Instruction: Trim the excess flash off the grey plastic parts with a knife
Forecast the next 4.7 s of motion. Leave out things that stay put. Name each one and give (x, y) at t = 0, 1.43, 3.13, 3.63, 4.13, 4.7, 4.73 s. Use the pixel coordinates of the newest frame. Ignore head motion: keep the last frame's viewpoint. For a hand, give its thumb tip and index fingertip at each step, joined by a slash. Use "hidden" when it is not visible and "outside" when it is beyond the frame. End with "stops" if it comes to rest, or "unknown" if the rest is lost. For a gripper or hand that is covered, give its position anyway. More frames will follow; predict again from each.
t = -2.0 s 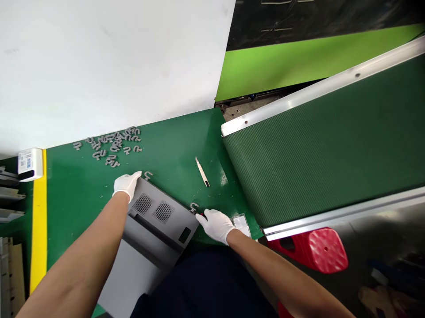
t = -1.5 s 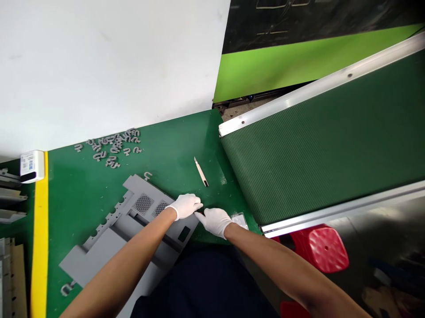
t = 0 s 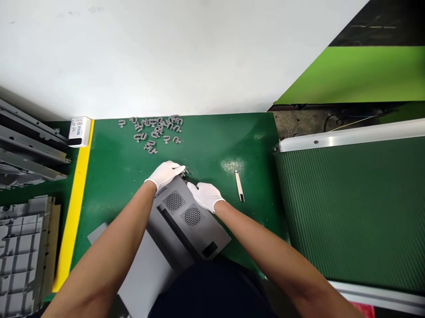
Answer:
grey plastic panel with two round vents: (163, 243) (164, 242) hidden hidden (155, 253) (159, 247) (159, 247)
red and black cutting pliers: (189, 183) (188, 181) (253, 246) (250, 254) (253, 255) (258, 273) (258, 273)
small grey plastic hook: (186, 171) (185, 172) (175, 179) (175, 179) (175, 179) hidden hidden
small grey plastic hook: (115, 310) (115, 310) hidden hidden (223, 252) (220, 243) (220, 243)
right hand: (187, 182)/(194, 195) (186, 181)/(195, 193) (253, 232)/(247, 247) (248, 236)/(245, 256) (251, 238)/(248, 255) (251, 256)/(253, 275) (251, 257)/(253, 277)

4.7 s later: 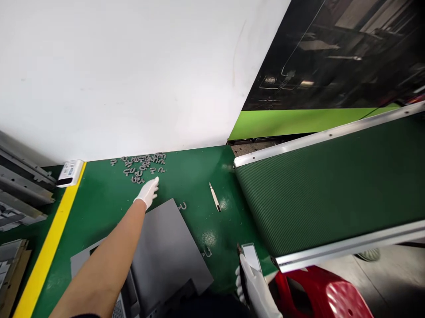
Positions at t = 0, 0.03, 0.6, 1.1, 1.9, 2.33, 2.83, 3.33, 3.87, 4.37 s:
red and black cutting pliers: (242, 269) (242, 270) (221, 266) (217, 265) (216, 260) (208, 246) (198, 231) (190, 217) (187, 215) (187, 213)
small grey plastic hook: (207, 252) (207, 252) (210, 251) (212, 250) (212, 250) (212, 251) (202, 211) hidden hidden hidden
left hand: (160, 179)/(161, 186) (157, 178)/(159, 183) (214, 247)/(205, 255) (216, 246)/(209, 254) (216, 247)/(208, 253) (215, 247)/(209, 252) (203, 208)/(201, 210) (189, 200)/(184, 207) (186, 197)/(184, 205) (186, 198)/(184, 204)
right hand: (234, 255)/(239, 274) (234, 256)/(239, 275) (219, 267)/(224, 281) (213, 265)/(215, 276) (213, 262)/(216, 272) unknown

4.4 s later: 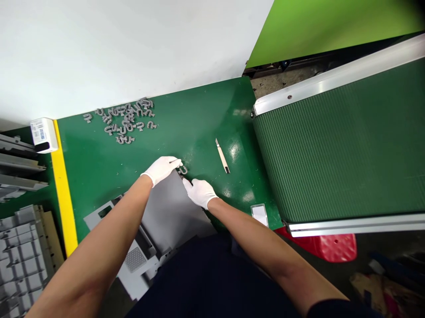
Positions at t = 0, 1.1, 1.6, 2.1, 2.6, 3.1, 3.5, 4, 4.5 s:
grey plastic panel with two round vents: (155, 227) (155, 227) (156, 228) (151, 232) (144, 238) (145, 251) (142, 267) (150, 268) (154, 266)
red and black cutting pliers: (185, 178) (183, 175) (218, 180) (228, 201) stops
cream-handled trimming knife: (222, 156) (222, 156) (222, 156) (219, 154) (219, 172) (32, 265) (30, 230) (28, 234) (27, 238)
left hand: (182, 161)/(182, 168) (186, 160)/(184, 164) (175, 164)/(168, 169) unknown
right hand: (184, 180)/(191, 189) (185, 176)/(192, 187) (216, 181)/(222, 184) (218, 164)/(223, 160) (211, 162)/(211, 166) unknown

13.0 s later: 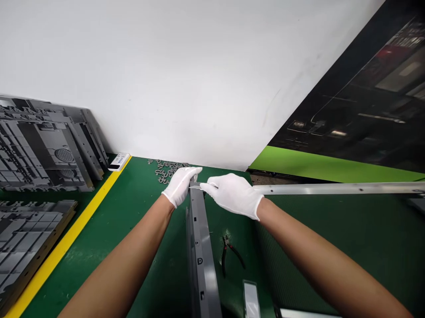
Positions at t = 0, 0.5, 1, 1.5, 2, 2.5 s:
grey plastic panel with two round vents: (201, 252) (201, 259) (201, 261) stops
right hand: (202, 184)/(216, 197) (201, 187)/(214, 194) (200, 189)/(214, 196) (200, 190)/(216, 196) stops

